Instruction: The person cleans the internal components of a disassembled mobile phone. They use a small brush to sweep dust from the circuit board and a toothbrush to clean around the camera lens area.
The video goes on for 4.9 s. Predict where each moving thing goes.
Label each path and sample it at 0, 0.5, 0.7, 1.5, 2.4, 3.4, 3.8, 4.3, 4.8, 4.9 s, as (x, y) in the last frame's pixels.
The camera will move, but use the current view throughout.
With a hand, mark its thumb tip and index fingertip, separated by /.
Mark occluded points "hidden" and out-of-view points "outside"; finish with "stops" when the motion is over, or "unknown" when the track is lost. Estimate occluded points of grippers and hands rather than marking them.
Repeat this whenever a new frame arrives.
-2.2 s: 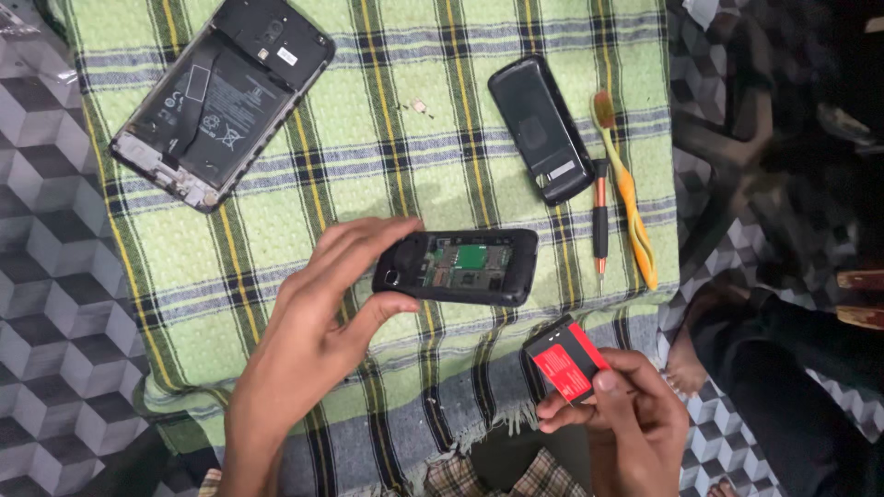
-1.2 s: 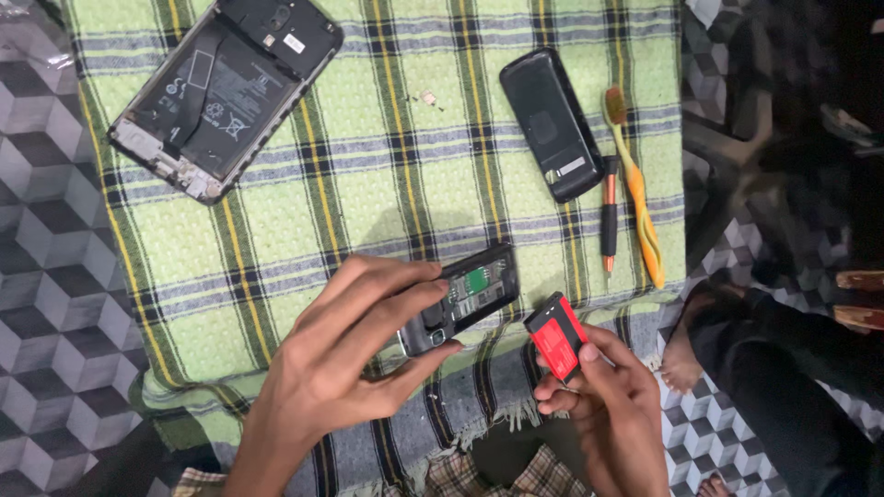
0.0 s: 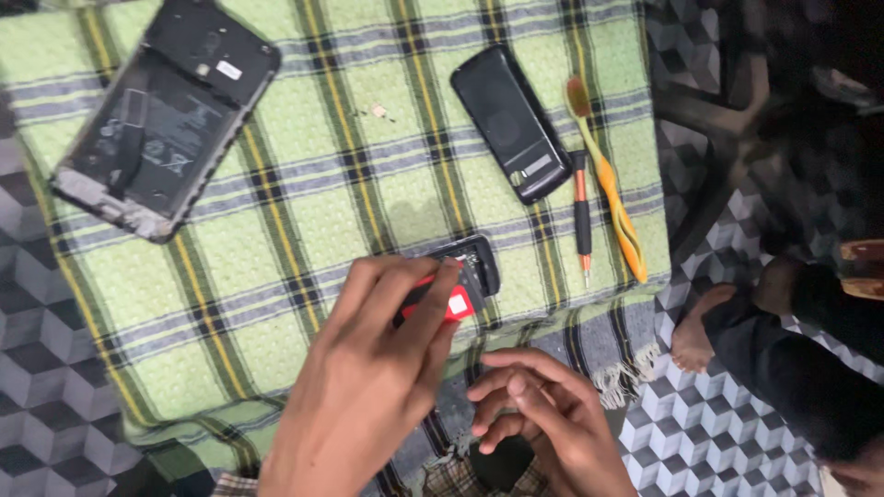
small black phone with open back: (439, 280) (439, 280) (439, 280) (421, 292) (431, 286) (433, 282) (422, 290) (426, 303) (432, 299) (436, 299)
left hand: (445, 334)/(449, 274) (447, 319)/(451, 285) (437, 318)/(439, 289) (393, 299)/(424, 249) (418, 270)/(419, 249) (411, 295)/(416, 257) (433, 365)/(395, 231) (415, 346)/(365, 262) (406, 351)/(372, 281) (406, 349)/(370, 277)
right hand: (518, 373)/(487, 359) (526, 373)/(498, 368) (530, 370)/(502, 364) (497, 306)/(508, 251) (499, 296)/(516, 240) (499, 287)/(508, 234) (434, 345)/(420, 294) (458, 341)/(411, 319) (435, 352)/(402, 309) (436, 348)/(408, 284)

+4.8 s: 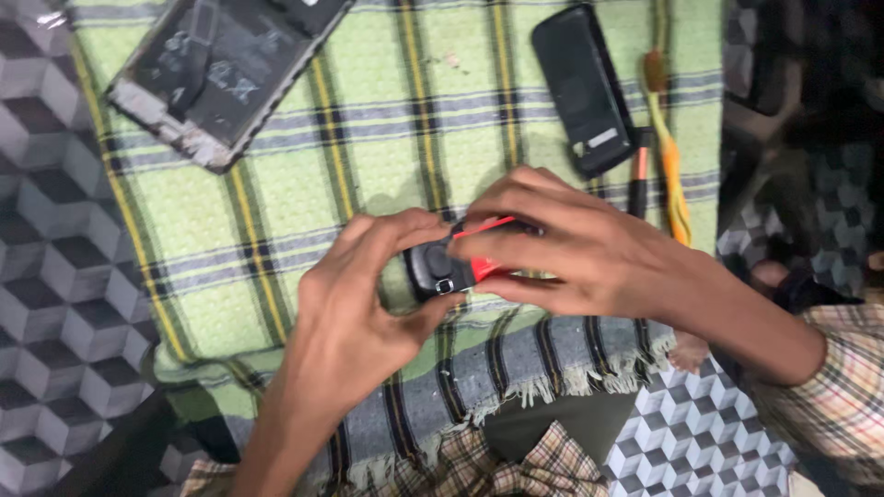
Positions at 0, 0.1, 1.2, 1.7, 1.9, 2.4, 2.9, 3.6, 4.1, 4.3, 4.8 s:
small black phone with open back: (463, 257) (461, 259) (470, 256) (468, 257) (472, 271) (478, 279) (475, 253) (466, 253) (471, 250) (474, 245) (477, 246)
red and black battery: (490, 248) (487, 255) (539, 292) (552, 263) (582, 246) (601, 267) (552, 257) (507, 256) (490, 246) stops
left hand: (452, 299)/(432, 220) (452, 296)/(429, 216) (451, 302)/(431, 231) (448, 306)/(433, 226) (440, 311)/(438, 225) (424, 303)/(439, 221) (451, 301)/(443, 224) (452, 299)/(441, 222) (449, 292)/(451, 221) (445, 295)/(482, 244) (463, 295)/(507, 261)
right hand: (484, 302)/(458, 253) (483, 299)/(463, 230) (574, 330)/(535, 249) (559, 298)/(542, 214) (567, 268)/(563, 202) (599, 287)/(573, 217) (535, 310)/(524, 223) (500, 296)/(491, 230) (464, 290)/(469, 202) (525, 256)/(546, 213) (537, 286)/(552, 251)

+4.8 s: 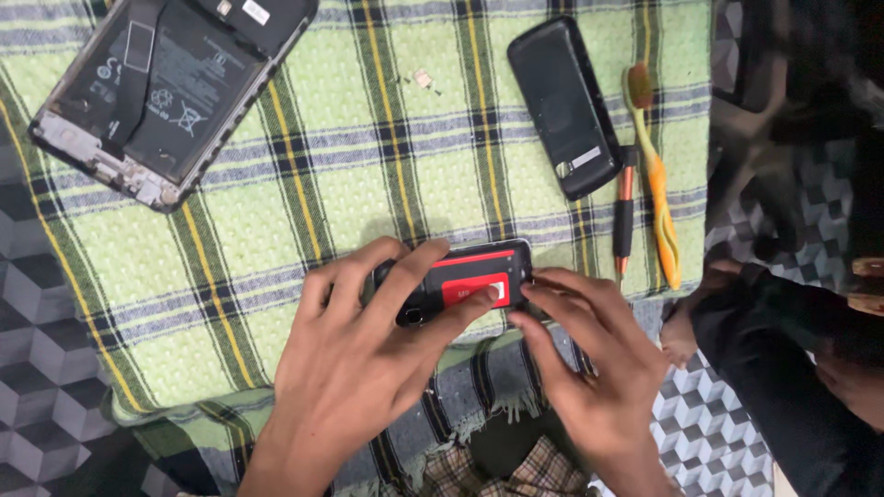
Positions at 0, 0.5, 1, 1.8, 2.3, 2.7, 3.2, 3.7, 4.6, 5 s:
small black phone with open back: (454, 282) (455, 280) (464, 275) (483, 291) (478, 284) (485, 282) (476, 294) (475, 296) (491, 284) (491, 268)
red and black battery: (472, 282) (470, 278) (472, 275) (488, 263) stops
black phone back cover: (565, 108) (565, 108) (565, 108) (598, 96) (603, 102) (581, 126) (649, 132) stops
left hand: (440, 336)/(487, 300) (430, 335)/(480, 271) (454, 323)/(455, 293) (484, 352)/(459, 244) (444, 331)/(448, 225) (455, 335)/(445, 228) (465, 355)/(464, 262) (457, 358)/(462, 277) (457, 336)/(460, 238) (452, 312)/(459, 228)
right hand: (519, 321)/(534, 286) (542, 340)/(504, 278) (556, 311)/(564, 274) (579, 179)/(595, 146) (613, 177)/(630, 89) (601, 171)/(634, 121) (480, 94)/(481, 67) (466, 95)/(469, 86) (571, 267)/(568, 262) (569, 285)/(565, 274)

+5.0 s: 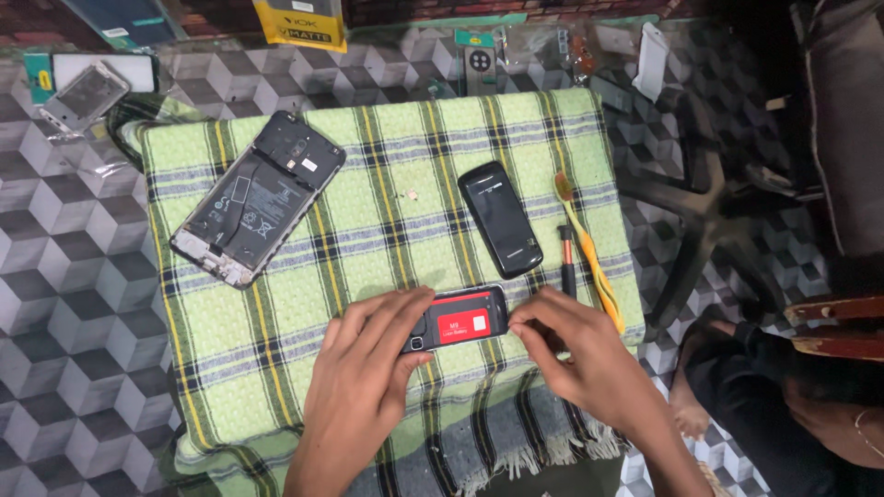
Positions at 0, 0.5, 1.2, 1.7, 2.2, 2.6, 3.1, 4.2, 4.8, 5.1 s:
orange and black screwdriver: (568, 269) (568, 269) (568, 269) (568, 269) (581, 285) (608, 304) (576, 319) (552, 331) (552, 338) (527, 354)
left hand: (427, 355)/(424, 292) (423, 355)/(422, 293) (420, 354)/(422, 294) (421, 358)/(425, 300) (521, 390)/(513, 337) (513, 382)/(514, 324) (501, 366)/(502, 323) (497, 363)/(499, 323) (498, 357)/(464, 276) (493, 358)/(464, 277)
right hand: (518, 333)/(515, 326) (513, 339)/(510, 327) (522, 352)/(514, 337) (593, 325)/(596, 303) (566, 307)/(624, 234) (585, 328)/(670, 273) (553, 335)/(636, 307) (525, 342)/(603, 311) (527, 341)/(547, 334) (512, 358)/(517, 335)

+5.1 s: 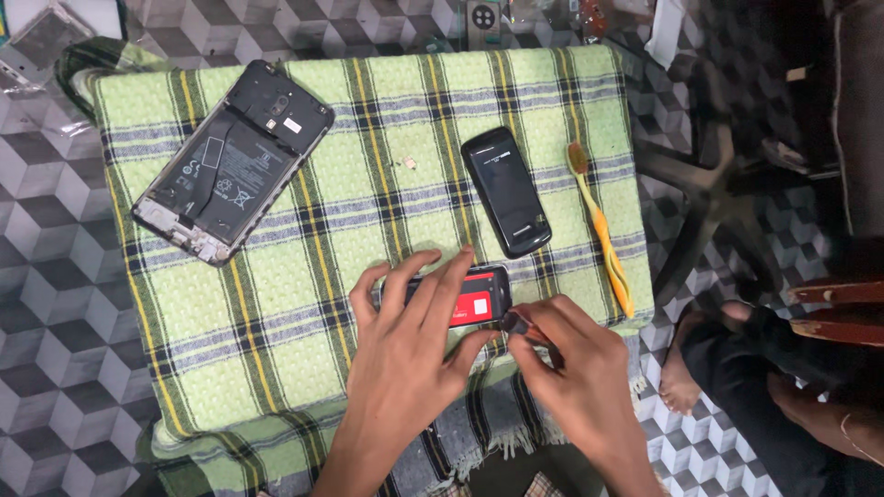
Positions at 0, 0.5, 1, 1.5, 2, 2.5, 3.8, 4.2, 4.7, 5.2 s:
orange and black screwdriver: (530, 333) (579, 286) (589, 300) (583, 289) (570, 291) (552, 295) (552, 290) (592, 284) (524, 313) (499, 247)
left hand: (494, 336)/(466, 250) (495, 335)/(485, 274) (493, 320)/(488, 278) (489, 317)/(486, 279) (490, 318)/(486, 279) (491, 318)/(487, 279) (489, 317)/(486, 279) (488, 317)/(484, 279) (486, 316)/(487, 279) (488, 324)/(466, 265)
right hand: (513, 336)/(520, 312) (562, 306)/(553, 307) (600, 306)/(676, 250) (590, 290)/(663, 259) (567, 294)/(642, 261) (531, 318)/(592, 275) (541, 301)/(609, 265) (567, 293)/(645, 257) (520, 312)/(519, 295) (487, 247)/(489, 224)

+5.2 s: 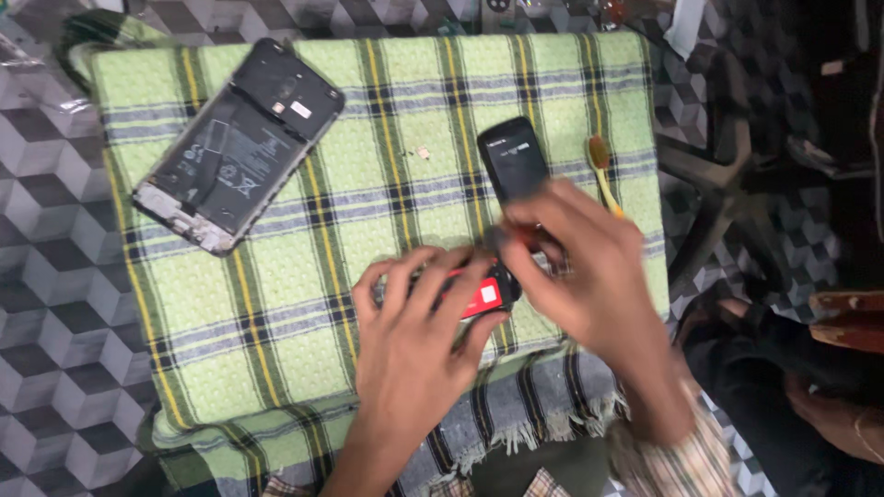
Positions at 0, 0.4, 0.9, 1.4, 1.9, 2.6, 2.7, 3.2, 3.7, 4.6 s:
small black phone with open back: (459, 287) (455, 297) (456, 297) (455, 295) (451, 300) (452, 301) stops
red and black battery: (472, 290) (472, 290) (472, 290) (472, 290) (460, 296) (603, 279) (600, 285) (596, 278) stops
orange and black screwdriver: (522, 239) (526, 253) (582, 301) (567, 293) (542, 308) (629, 328) (625, 338) (632, 356) (574, 320) (537, 315)
left hand: (502, 318)/(483, 255) (430, 358)/(380, 268) (440, 341)/(416, 282) (440, 341)/(418, 285) (434, 344)/(417, 289) (443, 341)/(408, 277) (441, 338)/(397, 273) (448, 350)/(406, 280) (433, 344)/(412, 285) (435, 340)/(419, 286)
right hand: (507, 237)/(512, 213) (504, 247)/(491, 233) (550, 280)/(523, 290) (530, 274)/(510, 274) (474, 297)/(505, 299) (603, 311)/(636, 277) (588, 317)/(624, 285) (662, 341)/(606, 319) (579, 320)/(593, 285) (556, 313)/(575, 285)

